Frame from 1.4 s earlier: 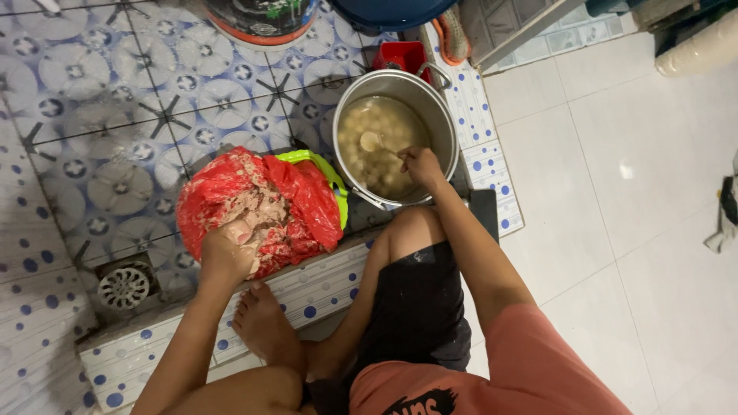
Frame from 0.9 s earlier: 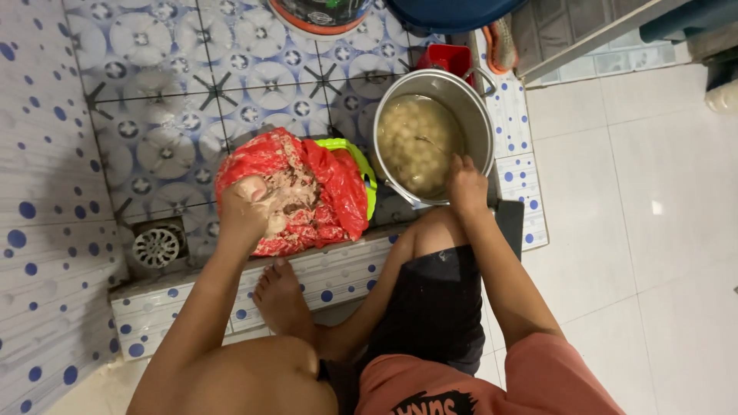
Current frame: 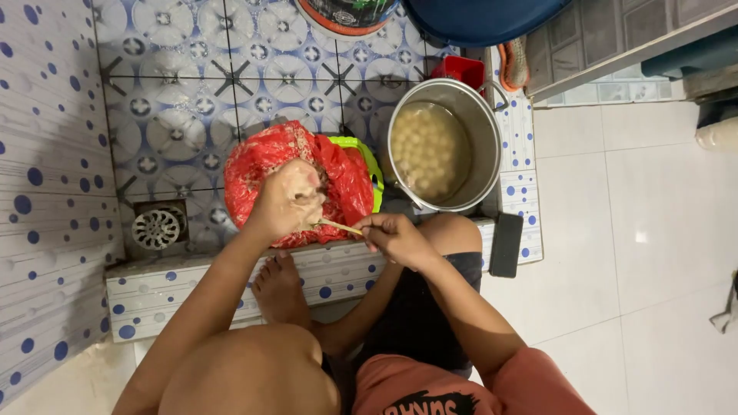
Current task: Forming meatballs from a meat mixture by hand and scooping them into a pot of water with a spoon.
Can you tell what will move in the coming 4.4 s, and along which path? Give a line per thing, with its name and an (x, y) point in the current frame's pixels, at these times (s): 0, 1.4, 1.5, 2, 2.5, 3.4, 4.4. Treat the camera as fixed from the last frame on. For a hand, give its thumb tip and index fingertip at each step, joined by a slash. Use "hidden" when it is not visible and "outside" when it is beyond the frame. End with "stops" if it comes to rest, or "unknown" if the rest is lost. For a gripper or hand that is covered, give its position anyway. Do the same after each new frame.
metal spoon: (334, 225) (365, 180) (367, 176) (363, 178) stops
left hand: (321, 202)/(317, 185) (320, 186)/(300, 194) (298, 176)/(302, 182) (325, 193)/(315, 190) (303, 179)/(303, 189) (306, 184)/(306, 194) (320, 194)/(315, 188)
right hand: (365, 228)/(355, 229) (384, 202)/(378, 198) (385, 199)/(379, 194) (381, 199)/(375, 194) stops

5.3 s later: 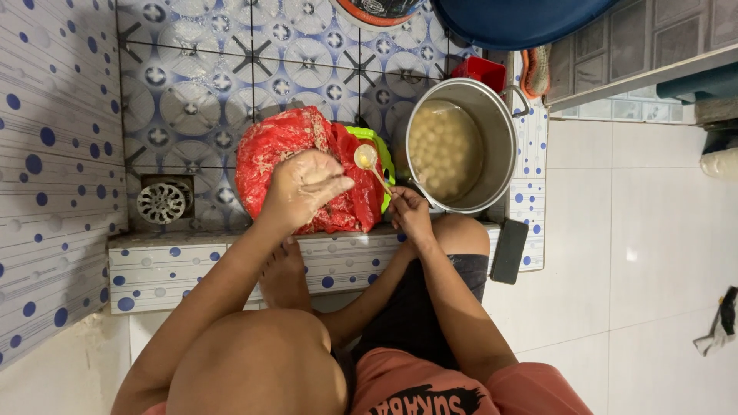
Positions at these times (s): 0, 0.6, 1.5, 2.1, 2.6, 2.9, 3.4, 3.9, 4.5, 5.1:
metal spoon: (375, 172) (381, 168) (351, 171) (345, 197) (440, 172) (480, 142) (459, 134) (345, 219) (353, 207) (381, 185)
pale meatball: (314, 172) (313, 171) (309, 177) (320, 188) (424, 150) (466, 137) hidden hidden hidden hidden
left hand: (346, 183)/(340, 176) (345, 183)/(327, 188) (354, 180)/(326, 189) (320, 198)/(312, 196) (317, 199)/(315, 197) (317, 202)/(314, 201) (329, 188)/(311, 196) (337, 191)/(337, 174) (333, 179)/(334, 191) (316, 163)/(307, 167)
right hand: (393, 194)/(387, 190) (401, 194)/(394, 188) (390, 213)/(378, 199) (374, 226)/(362, 220) (455, 193)/(446, 190) (489, 162)/(485, 158) (470, 161)/(464, 158) (373, 225)/(363, 223) (384, 216)/(372, 214) (409, 206)/(400, 200)

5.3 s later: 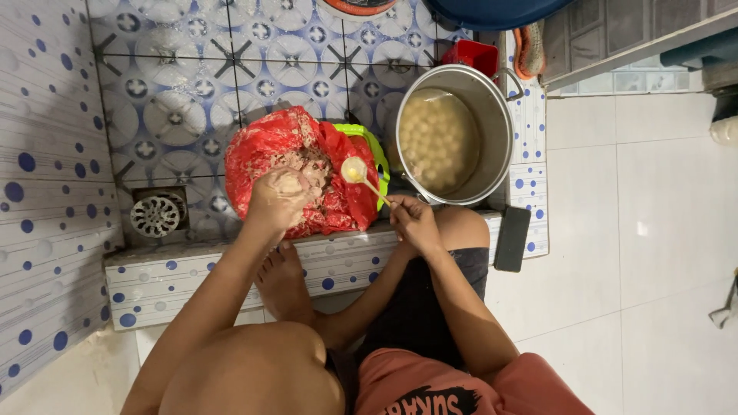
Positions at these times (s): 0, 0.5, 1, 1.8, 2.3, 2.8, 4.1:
metal spoon: (369, 183) (369, 174) (368, 173) (369, 173) (368, 172) (368, 172) (326, 190)
left hand: (319, 190)/(305, 183) (314, 183)/(315, 190) (329, 196)/(313, 198) (333, 201)/(323, 191) (318, 190)/(312, 196) (327, 196)/(315, 196) (335, 190)/(317, 188)
right hand: (394, 204)/(386, 199) (392, 196)/(386, 190) (391, 195)/(384, 190) (391, 195)/(384, 190) (390, 195)/(384, 190) (390, 195)/(383, 190) (369, 231)/(355, 218)

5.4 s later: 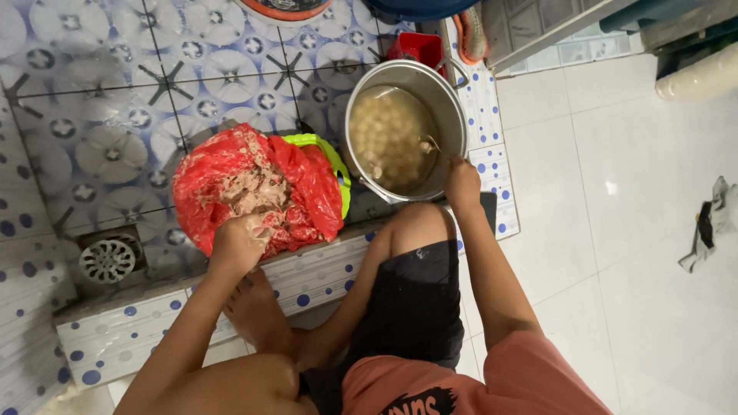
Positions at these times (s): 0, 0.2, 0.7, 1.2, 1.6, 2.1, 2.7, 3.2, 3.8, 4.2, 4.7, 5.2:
metal spoon: (437, 149) (436, 149) (409, 131) (412, 123) (350, 174) (316, 207) (314, 206) (315, 205) (311, 205) (309, 217) stops
left hand: (266, 233)/(262, 233) (265, 236)/(261, 235) (266, 238)/(257, 243) (261, 221)/(253, 215) (274, 234)/(277, 232) (262, 229)/(268, 220) (252, 220)/(257, 215) (246, 214)/(246, 204) (245, 203)/(240, 200) (262, 215)/(265, 213) (266, 236)/(266, 209) (278, 239)/(273, 205)
right hand: (452, 165)/(448, 162) (454, 166)/(451, 163) (426, 145)/(421, 143) (430, 146)/(422, 136) (368, 192)/(358, 180) (344, 220)/(335, 212) (344, 222)/(335, 212) (343, 221)/(334, 212) (343, 223)/(334, 213) (339, 227)/(327, 220) stops

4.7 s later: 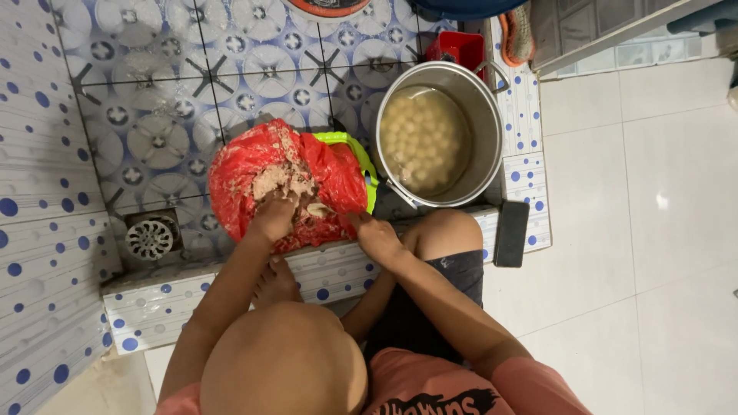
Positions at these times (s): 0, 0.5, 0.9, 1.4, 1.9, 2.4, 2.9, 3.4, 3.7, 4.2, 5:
metal spoon: (332, 212) (333, 210) (335, 210) (336, 208) (336, 207) (336, 208) (339, 209) (338, 206) (337, 208) (308, 217) (308, 216)
left hand: (289, 226)/(291, 200) (301, 231)/(299, 197) (294, 216)/(294, 216) (285, 201)/(282, 185) (281, 226)/(284, 197) (289, 226)/(300, 206) (286, 214)/(288, 199) (284, 205)/(279, 187) (275, 177)/(265, 167) (252, 186)/(243, 163) (218, 174)/(248, 185)
right hand: (360, 224)/(348, 214) (360, 223)/(348, 214) (361, 217)/(352, 216) (360, 216)/(349, 213) (360, 217)/(347, 211) (362, 214)/(356, 217) (362, 214)/(358, 221) (362, 214)/(361, 228) (360, 216)/(352, 218) (338, 233)/(323, 221) (340, 233)/(325, 224)

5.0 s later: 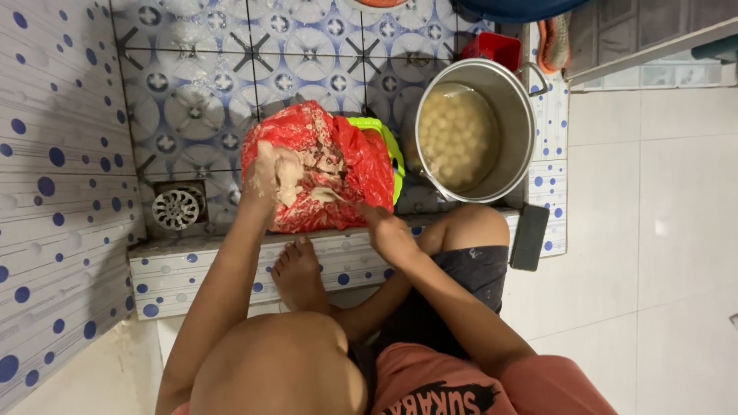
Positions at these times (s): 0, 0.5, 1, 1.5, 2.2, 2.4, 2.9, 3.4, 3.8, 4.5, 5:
metal spoon: (340, 199) (328, 186) (341, 186) (370, 189) (369, 183) (369, 184) (367, 185) (367, 185) (384, 165) (340, 165) (343, 186)
pale meatball: hidden (277, 166) (282, 162) (288, 158) (302, 161) (298, 162) (303, 164) (303, 169) (307, 167) (305, 170) (318, 178)
left hand: (270, 145)/(294, 160) (314, 168)/(299, 164) (281, 146)/(299, 161) (334, 168)/(312, 170) (344, 166)/(332, 156) (333, 169)/(319, 166) (340, 164)/(332, 169) (341, 170)/(322, 180) (344, 173)/(335, 168) (350, 179)/(330, 184) (327, 184)/(321, 179)
right hand: (371, 220)/(356, 209) (352, 209)/(341, 198) (360, 208)/(346, 194) (394, 211)/(385, 200) (391, 206)/(383, 196) (391, 206)/(383, 196) (389, 206)/(382, 196) (389, 207)/(382, 197) (410, 195)/(400, 182) (390, 210)/(371, 195) (378, 215)/(365, 204)

